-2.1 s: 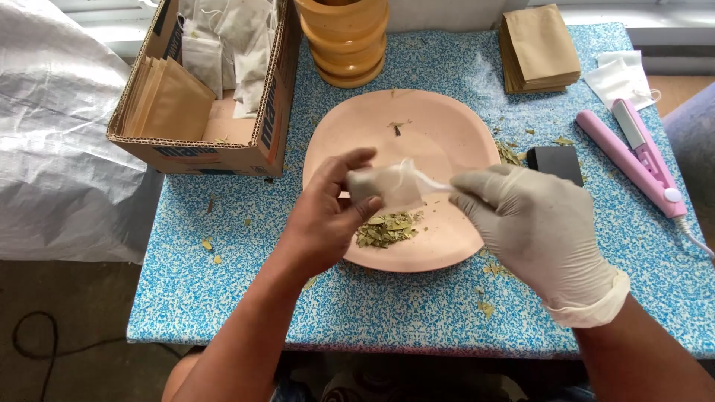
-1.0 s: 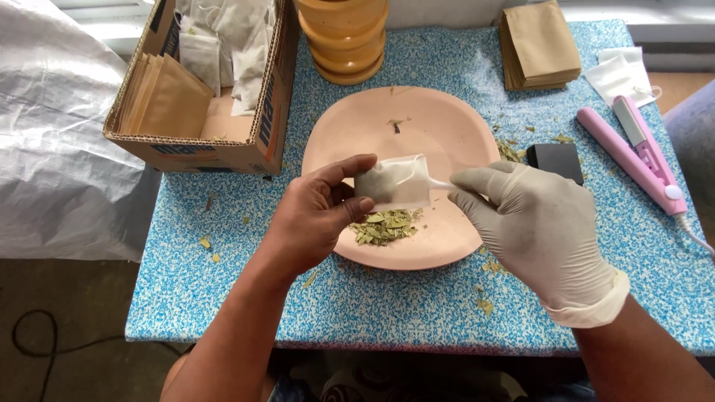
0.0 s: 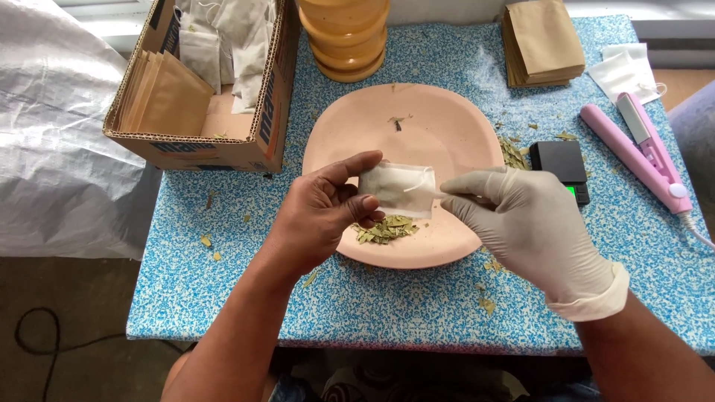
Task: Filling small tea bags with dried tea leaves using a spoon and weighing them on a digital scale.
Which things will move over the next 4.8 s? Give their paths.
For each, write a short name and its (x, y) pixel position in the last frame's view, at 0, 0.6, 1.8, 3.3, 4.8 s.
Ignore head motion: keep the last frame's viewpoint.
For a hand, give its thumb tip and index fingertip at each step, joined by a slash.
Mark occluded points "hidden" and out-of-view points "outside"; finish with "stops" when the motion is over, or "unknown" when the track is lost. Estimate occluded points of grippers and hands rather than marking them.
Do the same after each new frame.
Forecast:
white tea bag with leaves: (398, 190) (394, 189) (381, 177) (350, 145) (356, 151)
white plastic spoon: (436, 193) (435, 194) (450, 185) (455, 192) (446, 188)
left hand: (379, 203)/(378, 157) (376, 201)/(376, 155) (362, 195)/(359, 145) (341, 175)/(328, 127) (348, 176)/(337, 134)
right hand: (443, 203)/(442, 193) (445, 207)/(446, 193) (462, 201)/(456, 182) (475, 202)/(475, 190) (463, 195)/(464, 187)

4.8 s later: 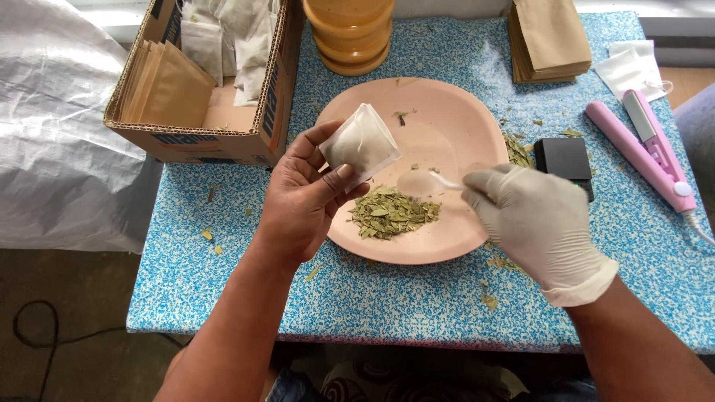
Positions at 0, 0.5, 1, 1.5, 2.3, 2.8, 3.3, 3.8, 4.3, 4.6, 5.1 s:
white tea bag with leaves: (360, 145) (360, 146) (362, 146) (361, 147) (359, 146) (358, 151) (364, 159) (420, 175) (418, 193) (409, 193) (408, 197)
white plastic spoon: (449, 184) (439, 190) (444, 186) (456, 169) (458, 170) (438, 181) (429, 201) (452, 204) stops
left hand: (351, 170)/(340, 128) (352, 170)/(340, 127) (352, 172)/(342, 127) (352, 172)/(342, 128) (349, 171)/(339, 126) (346, 166)/(338, 128) (352, 168)/(347, 135) (398, 188)/(410, 159) (414, 206)/(422, 180) (404, 202)/(414, 184) (409, 198)/(414, 186)
right hand: (466, 191)/(467, 183) (453, 195)/(457, 192) (453, 187)/(466, 193) (472, 171)/(477, 167) (476, 177)/(483, 171) (448, 190)/(456, 179) (442, 205)/(448, 182) (454, 182)/(451, 171) (451, 183)/(449, 173) (482, 181)/(477, 156) (525, 172)/(520, 149)

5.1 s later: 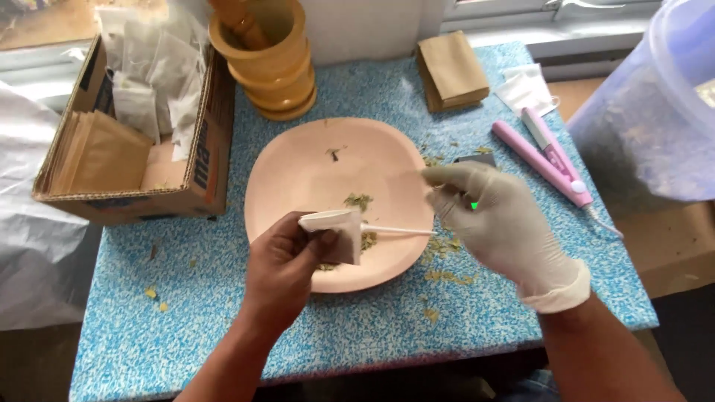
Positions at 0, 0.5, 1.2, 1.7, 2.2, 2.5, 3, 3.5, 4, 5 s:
white tea bag with leaves: (334, 233) (314, 230) (313, 231) (314, 231) (313, 232) (313, 231) (311, 231) (312, 231) (312, 232) (321, 230)
left hand: (334, 234)/(338, 223) (314, 228)/(317, 215) (313, 230)/(316, 216) (315, 230)/(318, 217) (313, 230)/(314, 213) (312, 230)/(314, 213) (312, 230)/(312, 212) (313, 230)/(314, 213) (312, 231)/(314, 213) (318, 227)/(322, 211)
right hand: (427, 196)/(422, 177) (491, 169)/(471, 145) (490, 170)/(469, 152) (488, 171)/(466, 156) (490, 171)/(466, 157) (488, 173)/(469, 151) (511, 174)/(493, 154) (508, 179)/(488, 159) (503, 182)/(484, 160) (334, 234)/(332, 217)

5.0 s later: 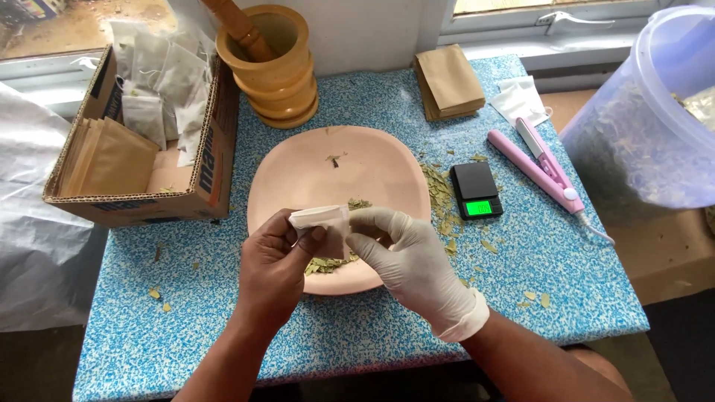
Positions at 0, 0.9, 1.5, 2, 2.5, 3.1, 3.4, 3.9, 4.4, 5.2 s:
white tea bag with leaves: (323, 230) (329, 224) (401, 173) (486, 158) (480, 165) (358, 219) (328, 234) (314, 230) stops
left hand: (321, 227)/(325, 212) (333, 238)/(325, 209) (319, 237)/(313, 202) (317, 232)/(312, 204) (317, 231)/(311, 203) (340, 232)/(345, 215) (316, 227)/(319, 222) (305, 226)/(307, 219) stops
right hand: (336, 235)/(334, 218) (346, 231)/(341, 217) (412, 180)/(415, 168) (501, 163)/(502, 150) (493, 172)/(495, 160) (380, 228)/(373, 204) (406, 203)/(392, 183) (490, 182)/(467, 162) stops

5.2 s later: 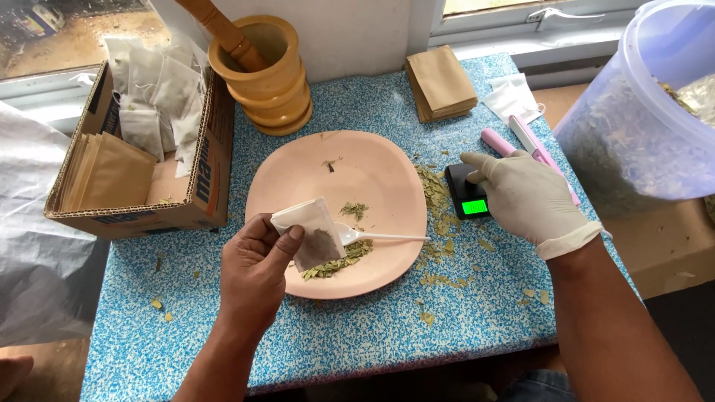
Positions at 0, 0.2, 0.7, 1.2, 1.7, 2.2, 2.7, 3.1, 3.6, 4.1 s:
left hand: (300, 231)/(302, 220) (301, 231)/(304, 221) (301, 233)/(304, 222) (301, 233)/(303, 220) (301, 234)/(304, 221) (302, 234)/(305, 221) (305, 236)/(307, 222) (311, 236)/(313, 224) (316, 238)/(318, 225) (310, 235)/(312, 221)
right hand: (488, 179)/(461, 160) (497, 176)/(464, 158) (500, 180)/(475, 162) (499, 186)/(482, 168) (495, 189)/(481, 168) (497, 188)/(483, 172) (494, 189)/(480, 173) (419, 212)/(400, 187) (337, 249)/(324, 224) (483, 171)/(469, 154)

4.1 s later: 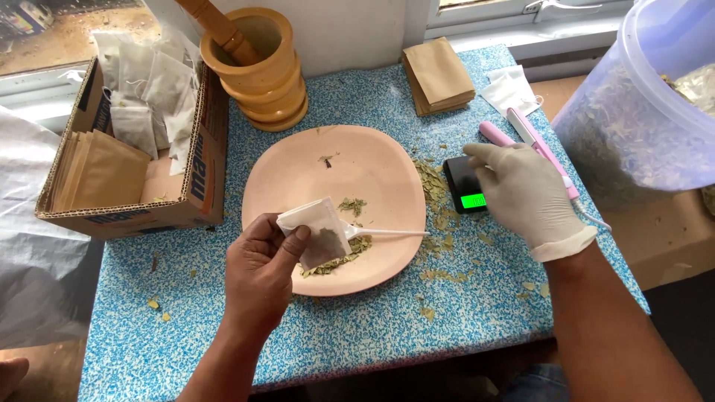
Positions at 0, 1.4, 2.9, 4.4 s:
left hand: (307, 233)/(308, 219) (307, 233)/(309, 219) (305, 233)/(307, 221) (319, 238)/(322, 230)
right hand: (481, 165)/(466, 148) (486, 168)/(464, 156) (497, 180)/(478, 166) (340, 252)/(330, 230)

